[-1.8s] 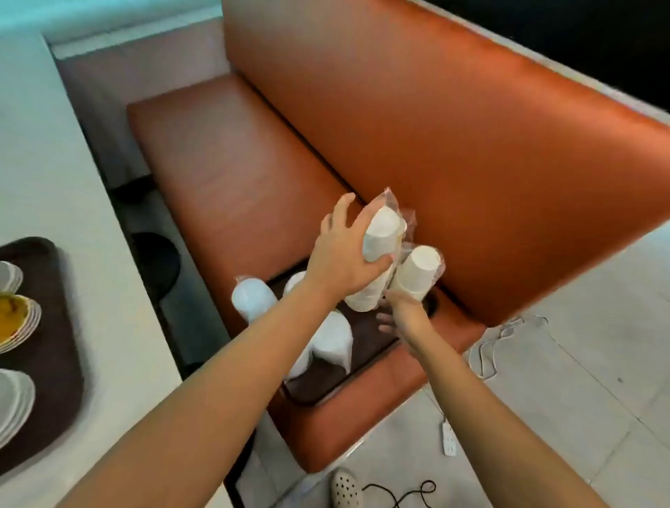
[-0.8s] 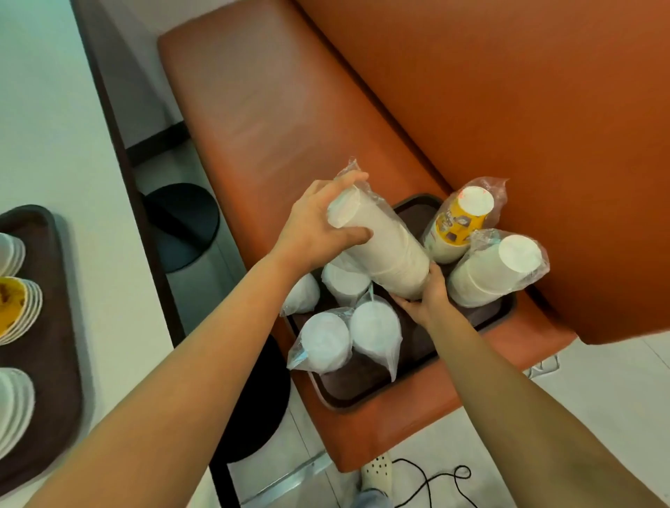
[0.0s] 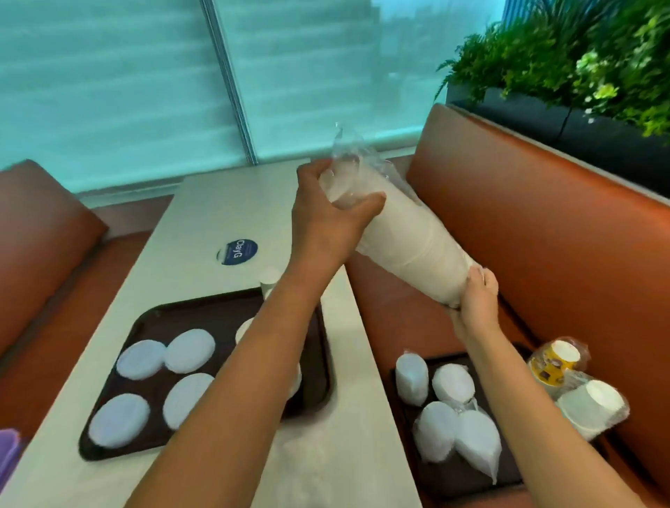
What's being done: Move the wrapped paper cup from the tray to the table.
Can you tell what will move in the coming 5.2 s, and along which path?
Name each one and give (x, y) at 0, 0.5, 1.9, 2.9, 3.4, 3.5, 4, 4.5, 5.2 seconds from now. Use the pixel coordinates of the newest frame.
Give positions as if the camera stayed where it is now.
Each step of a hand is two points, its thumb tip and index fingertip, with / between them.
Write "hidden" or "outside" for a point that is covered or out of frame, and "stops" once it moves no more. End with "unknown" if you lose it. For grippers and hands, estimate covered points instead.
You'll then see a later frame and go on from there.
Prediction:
tall wrapped stack of white cups: (400, 234) (155, 178) (135, 242) (117, 240) stops
short wrapped stack of white cups: (589, 410) (589, 410) (589, 410) (589, 410) (589, 410) (589, 410) (589, 410) (583, 408) (543, 396)
left hand: (379, 193)/(331, 159) outside (98, 207)/(70, 184) (133, 199)/(136, 188) (398, 230)/(401, 217) (456, 248)/(461, 238) (591, 365)/(573, 363) (605, 391)/(574, 386) (512, 360)/(514, 364)
right hand: (470, 270)/(471, 264) (236, 237)/(253, 202) (141, 285)/(168, 270) (173, 209)/(187, 198) (431, 250)/(437, 241) (489, 271)/(495, 261) (644, 397)/(641, 390) (590, 409)/(578, 420) (578, 414)/(589, 417)

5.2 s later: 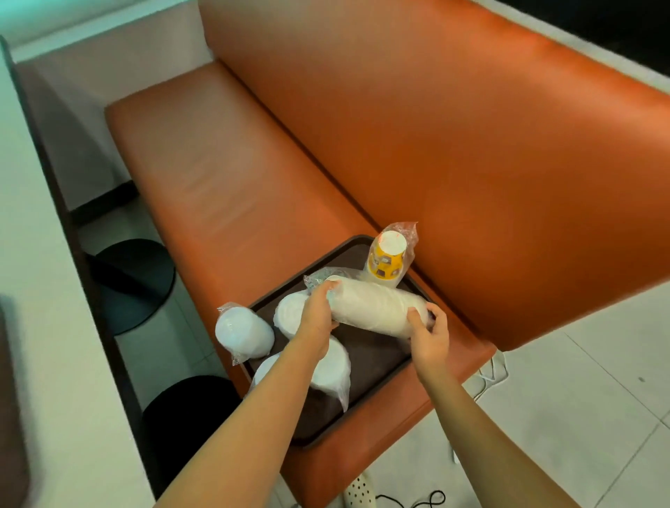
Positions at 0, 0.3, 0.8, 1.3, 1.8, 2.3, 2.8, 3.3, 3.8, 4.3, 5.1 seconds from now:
short wrapped stack of white cups: (376, 307) (281, 268) hidden outside outside outside outside stops
wrapped stack of yellow printed cups: (386, 259) (386, 259) (386, 259) (386, 259) (386, 259) (386, 259) (386, 259) (386, 259) (386, 259) (386, 259) (354, 255)
left hand: (334, 283)/(341, 284) (159, 227)/(163, 212) unknown
right hand: (411, 310)/(424, 304) (324, 287)/(355, 260) outside outside outside outside outside outside/(7, 224) (406, 278)/(416, 276) (413, 267)/(408, 269) (381, 252)/(387, 252)

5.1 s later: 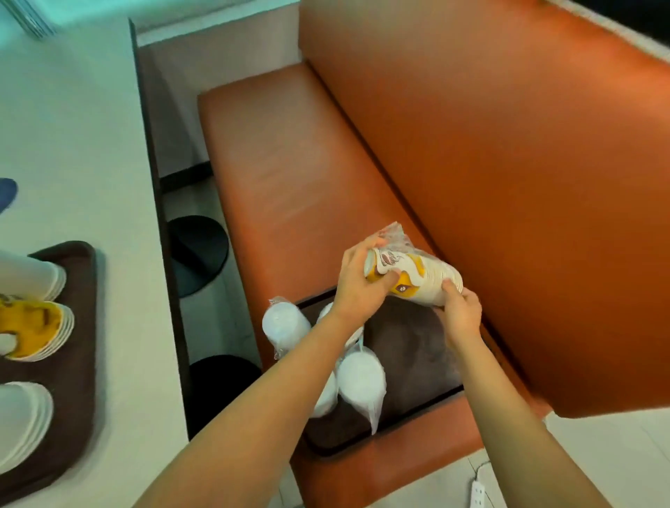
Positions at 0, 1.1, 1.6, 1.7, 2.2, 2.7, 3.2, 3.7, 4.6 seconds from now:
wrapped stack of yellow printed cups: (412, 275) outside outside outside outside outside outside stops
right hand: (440, 277)/(446, 278) outside outside outside outside outside outside (273, 321)/(278, 305) (363, 377)/(387, 372)

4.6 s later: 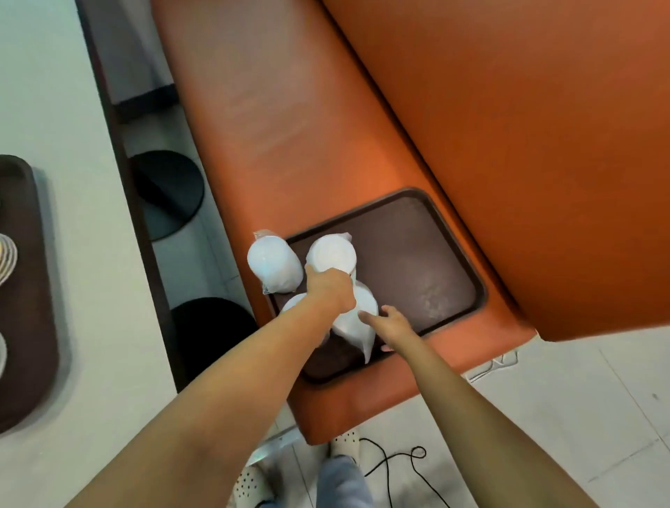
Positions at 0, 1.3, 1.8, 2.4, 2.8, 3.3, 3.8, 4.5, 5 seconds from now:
wrapped stack of wide white lids: (356, 315) (38, 81) outside (7, 125) outside outside stops
wrapped stack of translucent lids: (298, 312) (298, 312) (298, 312) (298, 312) (298, 312) (298, 312) (298, 312) (310, 320) (325, 329)
left hand: (349, 296)/(339, 291) outside outside outside outside outside (284, 263)/(268, 241) (307, 324)/(285, 300) (322, 328)/(308, 311)
right hand: (358, 314)/(381, 309) (31, 59)/(73, 14) outside outside/(3, 115) outside (16, 15)/(32, 8) (335, 268)/(336, 266) (313, 316)/(325, 309) (326, 321)/(336, 313)

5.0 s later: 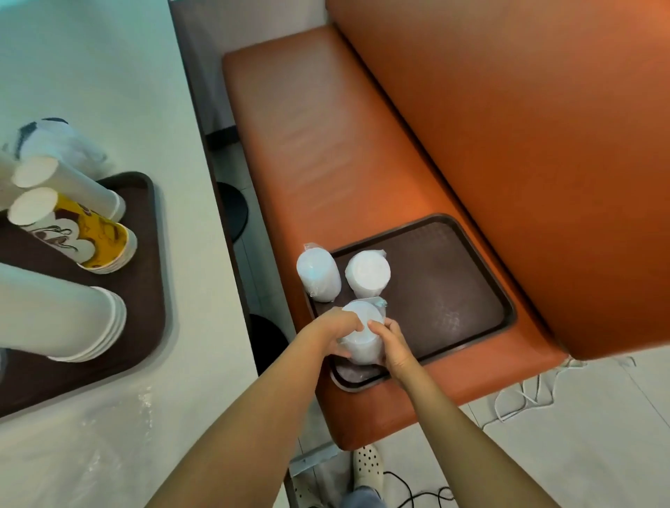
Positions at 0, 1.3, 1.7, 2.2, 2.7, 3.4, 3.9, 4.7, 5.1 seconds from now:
wrapped stack of translucent lids: (362, 331) (114, 93) (153, 109) (140, 98) (133, 95) (125, 92) stops
wrapped stack of white lids: (368, 273) (368, 273) (368, 273) (368, 273) (368, 273) (368, 273) (375, 273) (331, 122) (134, 80)
left hand: (362, 325)/(348, 312) (93, 104)/(60, 20) (126, 108)/(111, 60) (117, 86)/(100, 51) outside (374, 242)/(365, 228) (370, 276)/(357, 250) (311, 121)/(291, 90) (93, 76)/(69, 42)
right hand: (366, 318)/(373, 316) (36, 43)/(116, 73) (127, 88)/(152, 101) (92, 49)/(135, 73) (231, 73)/(237, 66) (398, 268)/(404, 266) (383, 274)/(393, 270) (333, 121)/(356, 101) (147, 86)/(171, 64)

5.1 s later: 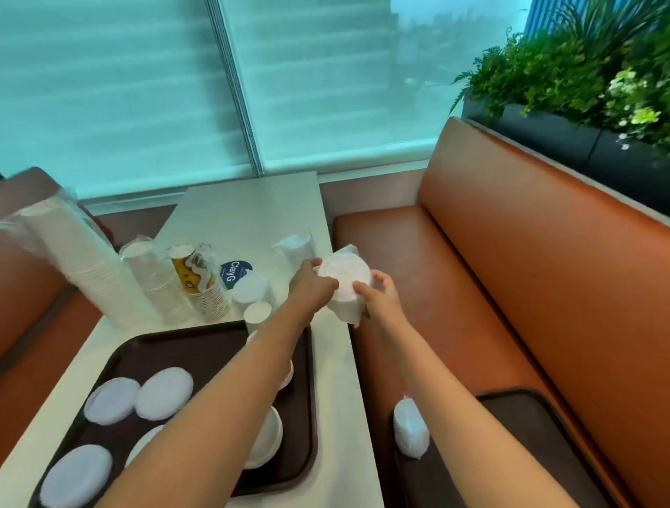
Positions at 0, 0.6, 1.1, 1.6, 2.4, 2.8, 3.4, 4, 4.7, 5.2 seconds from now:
wrapped stack of wide white lids: (251, 290) (257, 288) (257, 277) (255, 269) stops
wrapped stack of white lids: (344, 281) (292, 288) (280, 294) (267, 292) (249, 295) stops
wrapped stack of small bluish lids: (410, 427) (410, 427) (410, 427) (410, 427) (410, 427) (410, 427) (410, 427) (425, 437) (343, 276) (300, 273)
left hand: (332, 282)/(319, 259) (245, 292)/(255, 278) (241, 286)/(255, 273) (242, 271)/(251, 267) (262, 260)/(260, 251) (376, 295)/(375, 288) (415, 407)/(394, 384) (430, 422)/(415, 400) (353, 273)/(319, 241) (307, 278)/(280, 250)
right hand: (353, 287)/(367, 275) (300, 286)/(310, 280) (288, 290)/(297, 286) (276, 288)/(284, 284) (289, 287)/(294, 283) (377, 307)/(378, 303) (449, 419)/(447, 426) (440, 432)/(436, 430) (346, 288)/(354, 282) (304, 291)/(315, 282)

